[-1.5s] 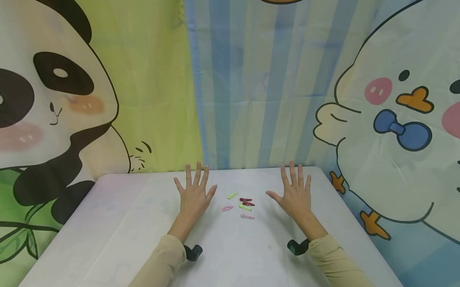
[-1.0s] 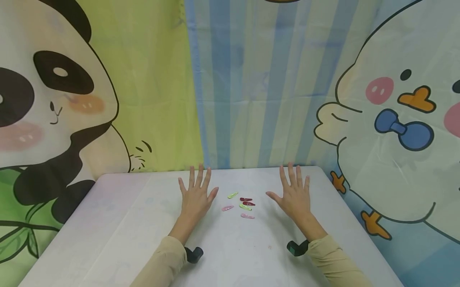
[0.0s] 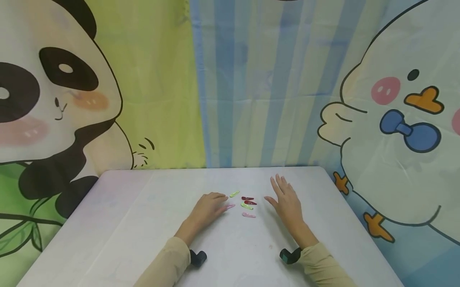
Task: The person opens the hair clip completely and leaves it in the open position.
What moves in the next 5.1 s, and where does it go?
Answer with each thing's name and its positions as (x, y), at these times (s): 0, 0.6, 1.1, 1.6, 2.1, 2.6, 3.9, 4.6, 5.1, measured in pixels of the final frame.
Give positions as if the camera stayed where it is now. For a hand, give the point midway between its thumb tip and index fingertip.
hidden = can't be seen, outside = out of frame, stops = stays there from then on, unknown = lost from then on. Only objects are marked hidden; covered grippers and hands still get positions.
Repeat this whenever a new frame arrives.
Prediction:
pink snap hair clip: (230, 206) (230, 206) (230, 205) (231, 206) (232, 202) (235, 201) (238, 199) stops
left hand: (226, 204) (228, 207) (227, 208) (227, 207) (228, 205) (231, 205) (234, 202) stops
right hand: (267, 189) (262, 193) (260, 195) (255, 197) (244, 203) (239, 204) (240, 201) stops

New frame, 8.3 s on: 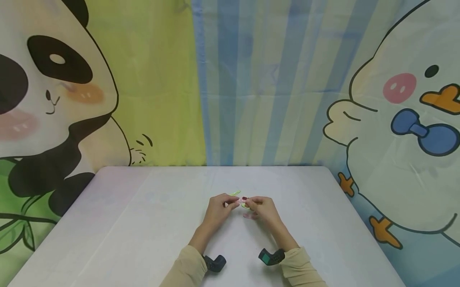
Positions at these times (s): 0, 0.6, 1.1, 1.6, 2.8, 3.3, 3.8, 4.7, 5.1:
pink snap hair clip: (242, 201) (241, 198) (241, 199) (242, 199) (247, 201) (255, 201) (264, 201) (272, 206) (271, 206)
left hand: (237, 202) (235, 199) (236, 200) (236, 200) (241, 202) (249, 202) (259, 202) (266, 207) (267, 207)
right hand: (245, 203) (243, 200) (245, 200) (244, 200) (249, 204) (258, 202) (268, 202) (275, 208) (275, 208)

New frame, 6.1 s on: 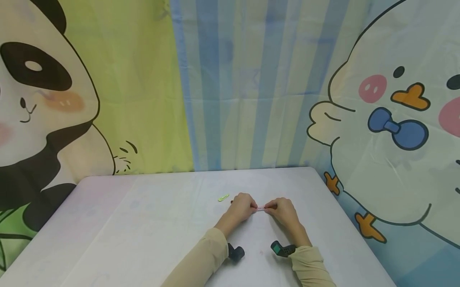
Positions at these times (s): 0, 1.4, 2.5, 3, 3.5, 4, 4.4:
pink snap hair clip: (239, 220) (239, 220) (239, 220) (238, 220) (238, 219) (238, 215) (237, 210)
left hand: (255, 210) (241, 206) (234, 219) (234, 219) (233, 218) (231, 215) (231, 211)
right hand: (264, 211) (264, 201) (244, 218) (242, 222) (241, 221) (241, 217) (241, 212)

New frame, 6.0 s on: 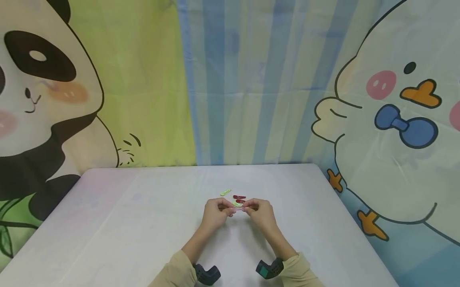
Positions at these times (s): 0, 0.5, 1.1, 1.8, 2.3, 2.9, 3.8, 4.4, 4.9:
pink snap hair clip: (239, 208) (239, 208) (239, 209) (241, 205) (241, 204) (246, 203) (258, 198) (262, 197) (263, 199)
left hand: (232, 209) (233, 210) (231, 210) (236, 208) (235, 205) (241, 205) (252, 198) (257, 198) (256, 200)
right hand: (241, 209) (242, 209) (241, 209) (243, 206) (244, 206) (250, 206) (261, 200) (266, 199) (267, 200)

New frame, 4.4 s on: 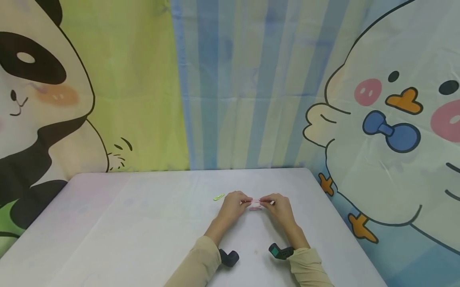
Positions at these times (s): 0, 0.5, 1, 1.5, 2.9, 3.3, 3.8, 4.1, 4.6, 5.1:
left hand: (250, 202) (250, 204) (249, 204) (249, 205) (249, 205) (246, 201) (229, 195) (228, 206) (227, 209) (227, 211)
right hand: (259, 203) (260, 204) (259, 205) (259, 205) (259, 205) (260, 205) (263, 198) (252, 198) (238, 213) (236, 214)

